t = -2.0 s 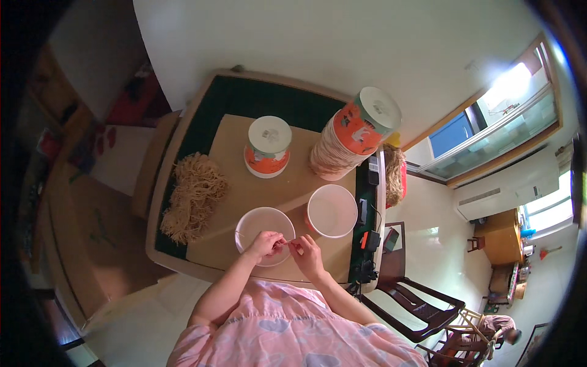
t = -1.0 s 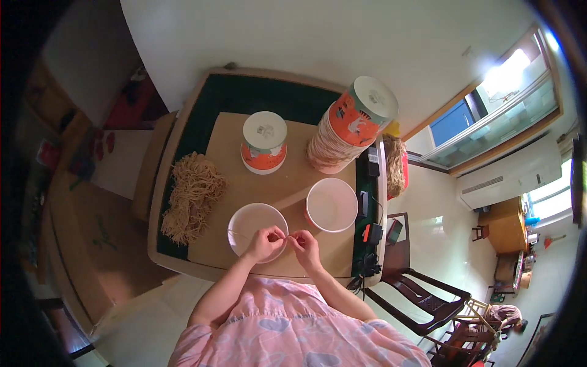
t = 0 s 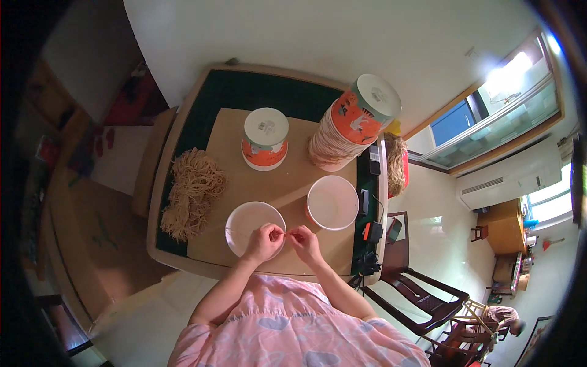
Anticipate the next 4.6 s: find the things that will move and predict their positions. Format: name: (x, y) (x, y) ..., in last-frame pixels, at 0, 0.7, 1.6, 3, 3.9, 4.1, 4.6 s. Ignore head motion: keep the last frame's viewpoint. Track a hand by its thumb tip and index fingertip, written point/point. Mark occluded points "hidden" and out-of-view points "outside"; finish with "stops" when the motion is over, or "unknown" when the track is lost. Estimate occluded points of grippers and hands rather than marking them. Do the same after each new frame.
piece of tan twine: (286, 234) (285, 234) (277, 234) stops
left hand: (283, 234)/(281, 234) (283, 236)/(281, 234) (275, 237)/(274, 235) (270, 237)/(272, 235) (273, 238)/(271, 236) (269, 231)/(270, 235) (270, 234)/(269, 239)

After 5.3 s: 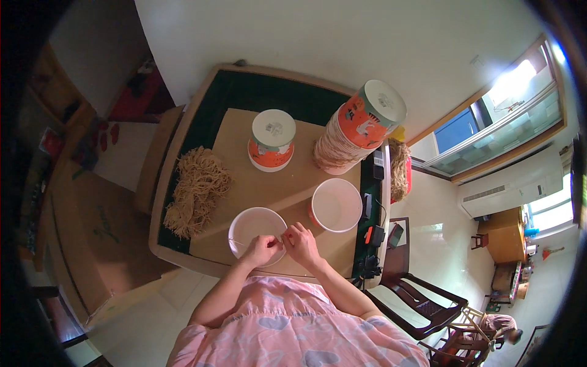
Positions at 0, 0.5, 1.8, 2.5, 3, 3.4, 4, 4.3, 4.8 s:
orange and white paper bucket: (258, 236) (258, 236) (260, 234) (268, 245) (270, 253) (279, 223) (288, 228) (387, 134) (382, 104)
piece of tan twine: (280, 240) (279, 235) (292, 237) (291, 224) hidden hidden hidden hidden hidden
left hand: (279, 242)/(276, 245) (275, 235)/(274, 236) (293, 245)/(289, 247) (243, 230)/(245, 223) (246, 240)/(250, 243) (232, 210)/(246, 215) (243, 208)/(247, 213) (241, 207)/(246, 208) (238, 213)/(241, 213)
right hand: (286, 237)/(288, 236) (285, 238)/(287, 237) (294, 236)/(294, 233) (297, 224)/(297, 222) (283, 242)/(279, 239) (312, 210)/(306, 204) (328, 207)/(322, 197) (424, 151)/(436, 133) (380, 102)/(386, 80)

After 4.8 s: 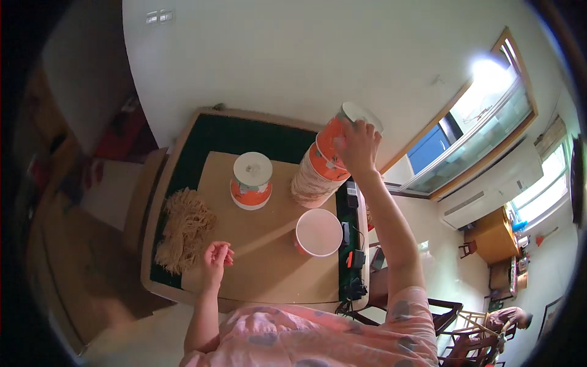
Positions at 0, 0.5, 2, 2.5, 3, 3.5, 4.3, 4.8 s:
orange and white paper bucket: (318, 232) (318, 232) (270, 258) stops
piece of tan twine: hidden hidden hidden (198, 256) (175, 269) (262, 285) (276, 283) (305, 272)
left hand: (225, 246)/(228, 246) (208, 343)/(208, 342) (195, 259)/(194, 259) (194, 259)/(191, 258) (159, 271)/(157, 268) (260, 288)/(258, 287) (273, 292)/(271, 290) (297, 275)/(294, 269)
right hand: (344, 137)/(347, 116) (348, 200)/(350, 189) (293, 269)/(298, 260) (316, 267)/(319, 255) (280, 280)/(276, 273) (268, 287)/(264, 285) (300, 275)/(297, 276) (314, 269)/(313, 268)

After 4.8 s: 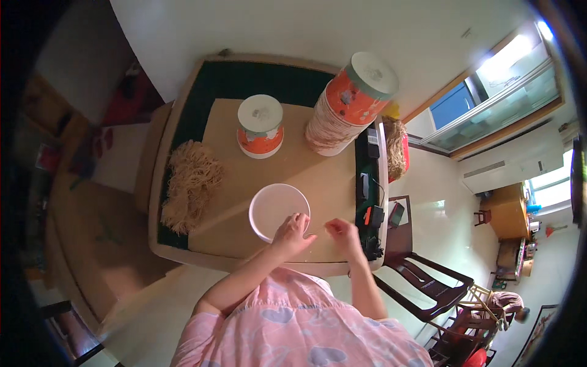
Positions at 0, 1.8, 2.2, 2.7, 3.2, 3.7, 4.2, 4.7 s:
orange and white paper bucket: (280, 213) (266, 213) (266, 217) stops
piece of tan twine: (319, 229) (284, 228) (284, 225) (289, 232) (288, 238) (293, 234) (291, 236) (292, 230)
left hand: (310, 234)/(307, 226) (279, 222)/(280, 224) (285, 226)/(280, 213) (281, 223)/(286, 219) (288, 224)/(290, 231) stops
right hand: (329, 227)/(329, 225) (291, 233)/(286, 221) (289, 228)/(285, 212) (292, 228)/(292, 225) (287, 233)/(287, 229) (302, 234)/(304, 230) (299, 235)/(299, 231) (301, 226)/(303, 226)

